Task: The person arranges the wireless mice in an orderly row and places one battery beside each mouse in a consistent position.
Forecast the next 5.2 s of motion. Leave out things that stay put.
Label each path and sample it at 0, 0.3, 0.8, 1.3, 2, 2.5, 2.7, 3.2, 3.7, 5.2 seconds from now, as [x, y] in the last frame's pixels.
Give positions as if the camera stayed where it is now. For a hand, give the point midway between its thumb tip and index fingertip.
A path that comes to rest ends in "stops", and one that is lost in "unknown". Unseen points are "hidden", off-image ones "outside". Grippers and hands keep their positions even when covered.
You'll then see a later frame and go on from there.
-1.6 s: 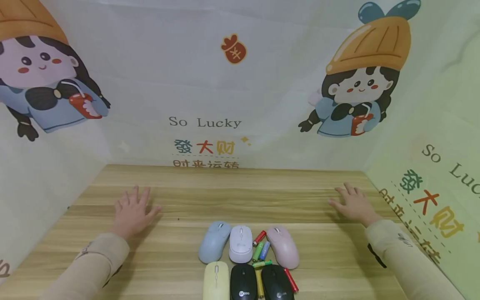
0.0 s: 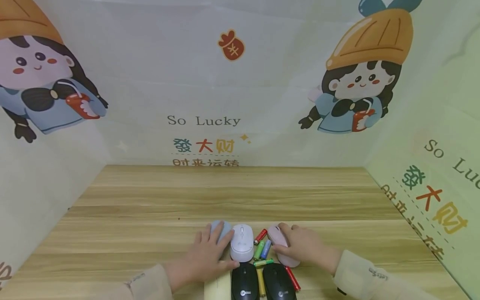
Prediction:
pink wireless mouse: [283, 245] [284, 245] [288, 219] [293, 196] stops
right hand: [266, 231] [268, 232] [273, 207] [280, 185] [280, 187] [280, 187] [280, 187] [271, 186] [258, 239] [258, 272]

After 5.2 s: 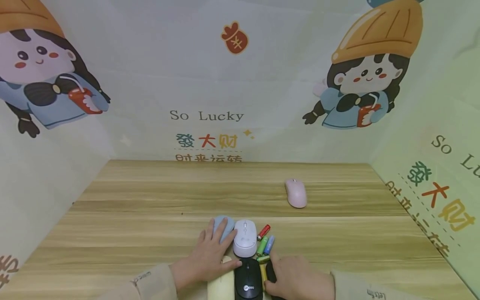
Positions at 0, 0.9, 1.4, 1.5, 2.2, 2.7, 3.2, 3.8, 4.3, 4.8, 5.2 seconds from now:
black wireless mouse: [279, 281] [260, 216] [253, 202] [252, 201] [249, 196] stops
right hand: [261, 267] [246, 202] [242, 187] [241, 187] [240, 184] [240, 184] [242, 179] [289, 174] [285, 186] stops

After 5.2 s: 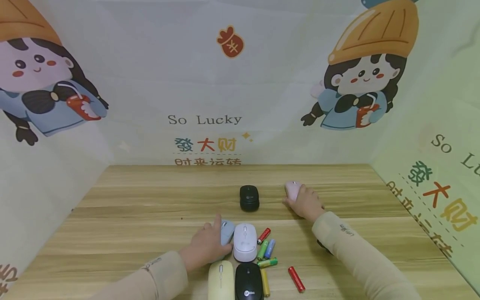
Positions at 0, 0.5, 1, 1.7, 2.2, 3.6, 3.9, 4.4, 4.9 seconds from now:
light blue wireless mouse: [221, 238] [218, 236] [201, 202] [196, 196] stops
left hand: [221, 224] [220, 225] [202, 195] [198, 187] [197, 188] [209, 206] [226, 228] [246, 226] [245, 227]

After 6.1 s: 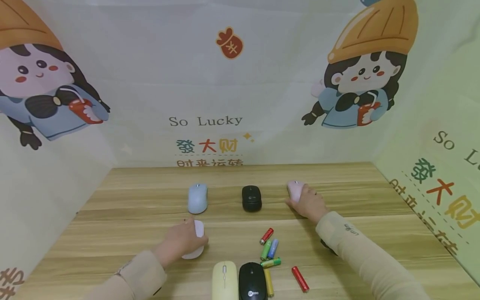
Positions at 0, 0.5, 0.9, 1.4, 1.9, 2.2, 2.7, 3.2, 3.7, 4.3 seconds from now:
right hand: [288, 189] [288, 190] [288, 189] [288, 189] [289, 189] [277, 197] [244, 258] [236, 272] [236, 274] [239, 276]

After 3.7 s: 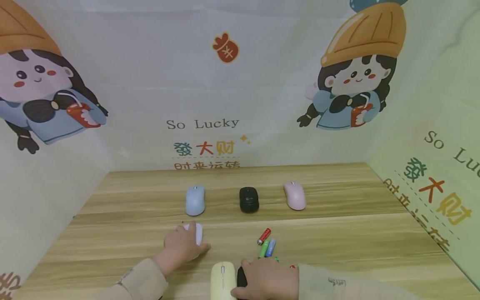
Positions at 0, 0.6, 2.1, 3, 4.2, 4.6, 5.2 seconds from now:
black mouse with white logo: [251, 283] [252, 281] [309, 231] stops
right hand: [234, 275] [237, 276] [293, 223] [294, 223] [292, 222] [292, 222] [251, 217]

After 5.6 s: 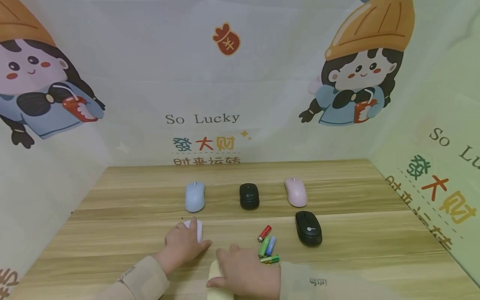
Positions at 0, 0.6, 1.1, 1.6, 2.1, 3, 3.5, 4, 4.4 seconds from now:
pale yellow wireless mouse: [220, 280] [219, 280] [228, 275] [241, 243] [253, 233] stops
right hand: [212, 265] [200, 281] [208, 266] [224, 233] [234, 222] [237, 221] [238, 220] [237, 220] [246, 201]

